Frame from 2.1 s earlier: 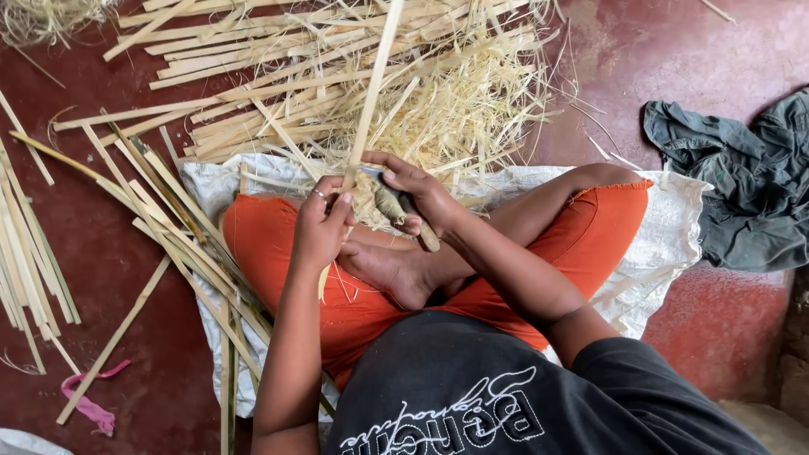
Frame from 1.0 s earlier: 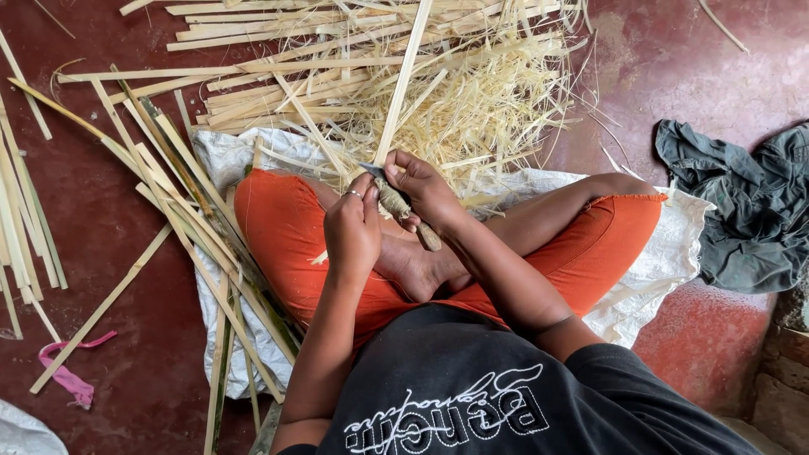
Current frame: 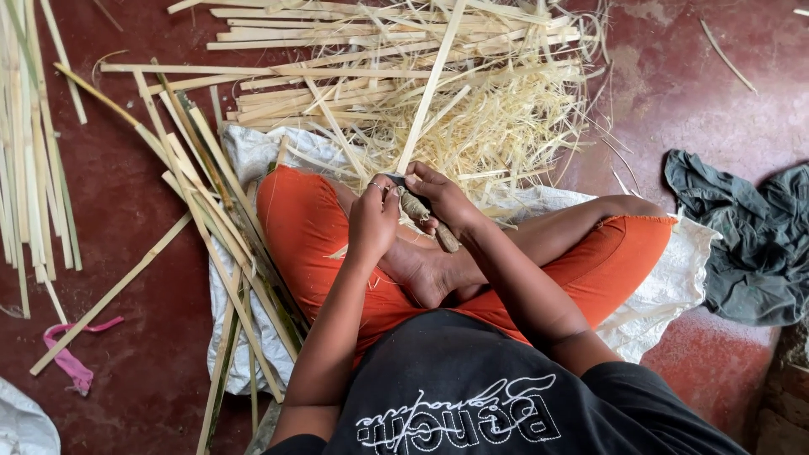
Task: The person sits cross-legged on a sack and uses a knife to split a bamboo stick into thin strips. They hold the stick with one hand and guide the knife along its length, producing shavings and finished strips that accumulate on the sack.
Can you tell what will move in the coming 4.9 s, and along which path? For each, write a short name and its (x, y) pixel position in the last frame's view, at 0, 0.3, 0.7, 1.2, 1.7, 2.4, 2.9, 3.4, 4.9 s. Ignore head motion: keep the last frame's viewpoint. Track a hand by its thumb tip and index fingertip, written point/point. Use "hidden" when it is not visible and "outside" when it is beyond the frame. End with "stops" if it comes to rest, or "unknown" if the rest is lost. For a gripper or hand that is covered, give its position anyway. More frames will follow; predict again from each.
small knife with wrapped wooden handle: (418, 211) (422, 201) (414, 197) (422, 204) (435, 166) (440, 184) (458, 168) (449, 193) (439, 181)
long flat pale bamboo strip: (429, 88) (422, 91) (411, 99) (422, 103) (428, 123) (431, 132) (444, 145) (450, 128) (429, 140)
left hand: (391, 189)/(396, 189) (391, 184)/(392, 176) (391, 188)/(390, 177) (389, 188)/(392, 192) (398, 221)/(398, 213) (394, 208)/(395, 202) (402, 223)/(402, 219) (411, 184)/(416, 176) (395, 213)/(398, 203)
right hand: (405, 177)/(399, 177) (414, 164)/(400, 161) (406, 156)/(397, 169) (410, 168)/(403, 163) (431, 139)/(429, 137) (436, 154)/(428, 149) (451, 139)/(447, 140) (448, 163)/(442, 154) (438, 143)/(428, 155)

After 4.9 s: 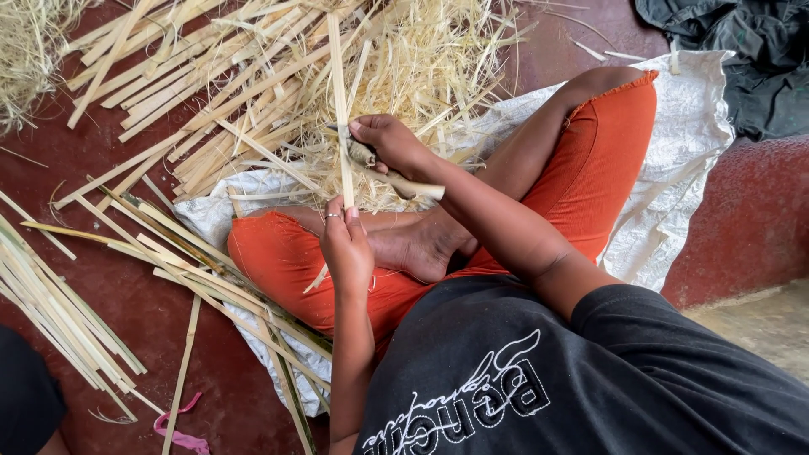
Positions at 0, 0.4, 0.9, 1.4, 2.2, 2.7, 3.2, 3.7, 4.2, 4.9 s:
small knife with wrapped wooden handle: (372, 162) (410, 87) (383, 179) (376, 172) (387, 178) (376, 167) (389, 125) (432, 100) outside (386, 156)
long flat pale bamboo strip: (343, 124) (382, 132) (351, 97) (340, 92) (350, 107) (340, 118) (362, 127) (387, 145) (358, 172) (354, 124)
left hand: (350, 211)/(350, 198) (380, 221)/(380, 217) (348, 179)/(346, 171) (344, 183)/(339, 166) (350, 203)/(347, 186) (347, 203)/(343, 187) (360, 211)/(358, 194) (377, 207)/(378, 206) (345, 240)/(343, 232) (347, 180)/(354, 185)
right hand: (350, 124)/(347, 141) (392, 44)/(391, 59) (358, 149)/(351, 151) (353, 138)/(340, 143) (367, 153)/(352, 140) (359, 137)/(346, 130) (373, 92)/(363, 85) (419, 65)/(402, 66) outside (371, 134)/(355, 123)

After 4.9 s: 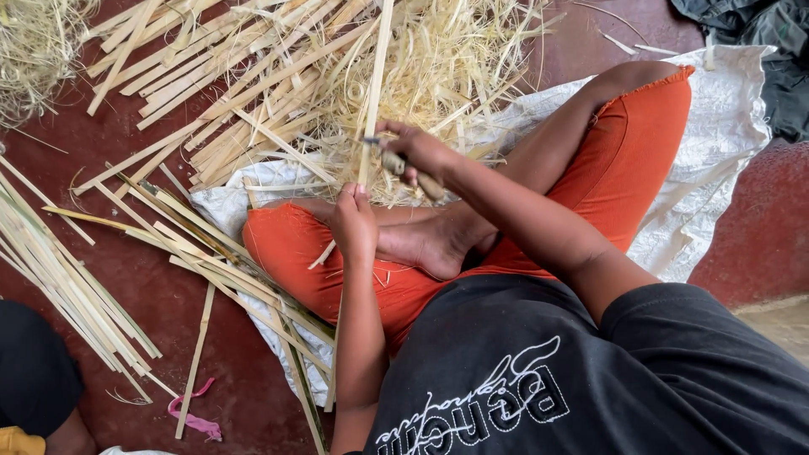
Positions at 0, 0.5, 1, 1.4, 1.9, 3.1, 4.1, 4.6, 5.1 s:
small knife with wrapped wooden handle: (401, 166) (401, 156) (392, 188) (427, 93) (400, 182) (411, 156) (469, 84) (406, 203) (407, 193)
long flat pale bamboo strip: (369, 133) (368, 139) (365, 149) (381, 165) (371, 154) (386, 152) (380, 146) (374, 141) (371, 143)
left hand: (361, 187)/(367, 193) (364, 192)/(367, 192) (361, 194)/(365, 195) (370, 205)/(374, 205) (366, 196)/(369, 198) (376, 198)/(380, 195) (376, 204)/(377, 201) stops
right hand: (386, 144)/(371, 132) (392, 129)/(378, 119) (375, 160)/(366, 153) (426, 66)/(409, 69) (386, 156)/(380, 146) (399, 133)/(392, 122) (459, 48)/(452, 34) (389, 184)/(375, 170) (386, 171)/(371, 160)

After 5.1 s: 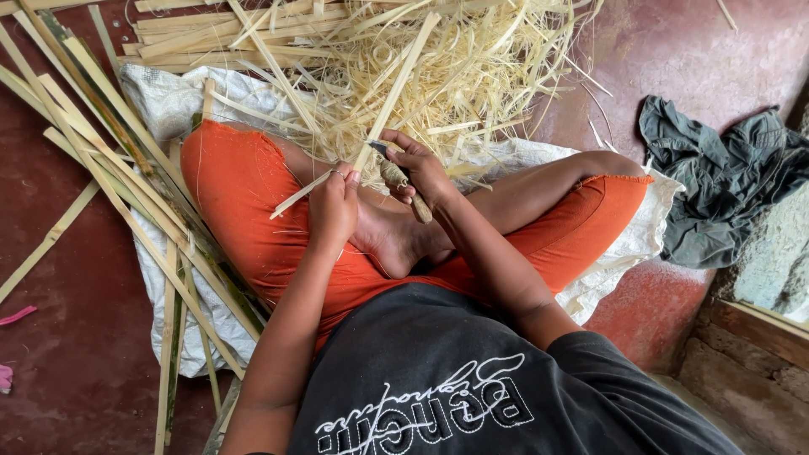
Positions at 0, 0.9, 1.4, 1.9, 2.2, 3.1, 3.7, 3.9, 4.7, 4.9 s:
small knife with wrapped wooden handle: (399, 181) (430, 115) (554, 38) (393, 198) (390, 199) (411, 159) (410, 143) (417, 128) outside (538, 31)
left hand: (354, 175)/(356, 173) (355, 183)/(359, 180) (348, 189)/(355, 184) (353, 182)/(352, 184) (352, 181)/(352, 182) (358, 186)/(358, 183) (355, 184)/(356, 183) (354, 185)/(355, 184) (359, 195)/(361, 192) (354, 194)/(355, 189)
right hand: (389, 150)/(378, 133) (428, 83)/(419, 76) (569, 3)/outside (382, 170)/(370, 155) (379, 171)/(370, 155) (403, 128)/(392, 119) (400, 112)/(394, 99) (410, 95)/(405, 89) (562, 30)/outside (508, 42)/(504, 18)

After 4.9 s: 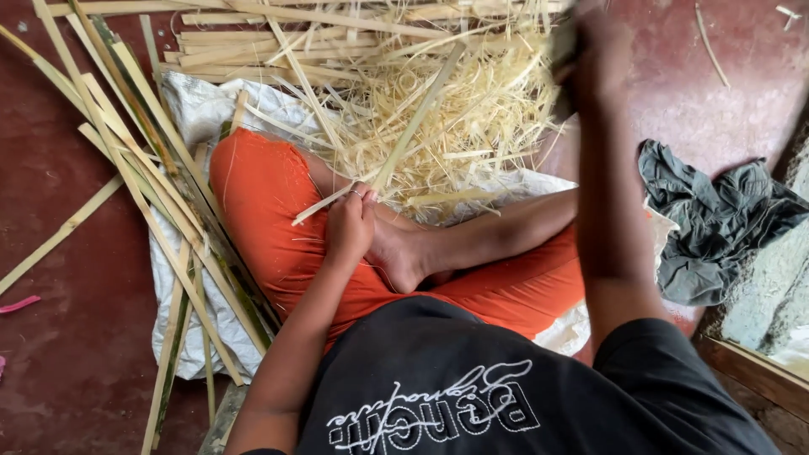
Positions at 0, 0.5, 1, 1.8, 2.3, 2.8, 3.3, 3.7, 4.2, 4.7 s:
small knife with wrapped wooden handle: (562, 61) (423, 199) (406, 210) (410, 200) (459, 157) (409, 193) (409, 185) (416, 166) (419, 151) (441, 130)
long flat pale bamboo strip: (410, 133) (404, 134) (416, 118) (418, 115) (416, 129) (413, 125) (407, 126) (408, 119) (400, 131) (405, 131)
left hand: (375, 197)/(377, 193) (375, 187)/(378, 187) (379, 182)/(378, 184) (380, 181)/(380, 183) (378, 190)/(379, 187) (380, 189)/(378, 189) (381, 187)/(380, 185) (379, 188)/(380, 187) stops
right hand: (534, 68)/(530, 46) (420, 171)/(409, 150) (399, 184)/(390, 165) (402, 168)/(396, 156) (454, 124)/(442, 114) (401, 165)/(397, 158) (400, 155)/(395, 156) (410, 141)/(406, 140) (417, 118)/(413, 111) (434, 101)/(427, 95)

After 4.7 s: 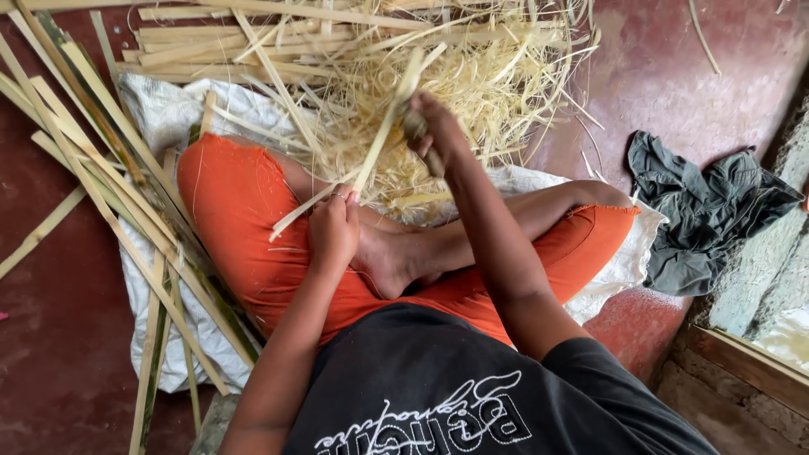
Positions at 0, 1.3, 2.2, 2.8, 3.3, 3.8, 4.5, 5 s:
small knife with wrapped wooden handle: (420, 131) (391, 213) (406, 193) (389, 207) (394, 190) (428, 149) (582, 29) (406, 201)
long flat pale bamboo strip: (382, 134) (396, 128) (405, 131) (392, 130) (394, 135) (395, 133) (393, 125) (394, 126)
left hand: (354, 197)/(355, 193) (357, 184)/(365, 194) (365, 190)/(367, 199) stops
right hand: (411, 102)/(404, 96) (385, 182)/(378, 167) (398, 167)/(396, 152) (384, 177)/(377, 167) (388, 159)/(384, 162) (422, 132)/(412, 120) (543, 32)/(542, 10) (397, 175)/(388, 154)

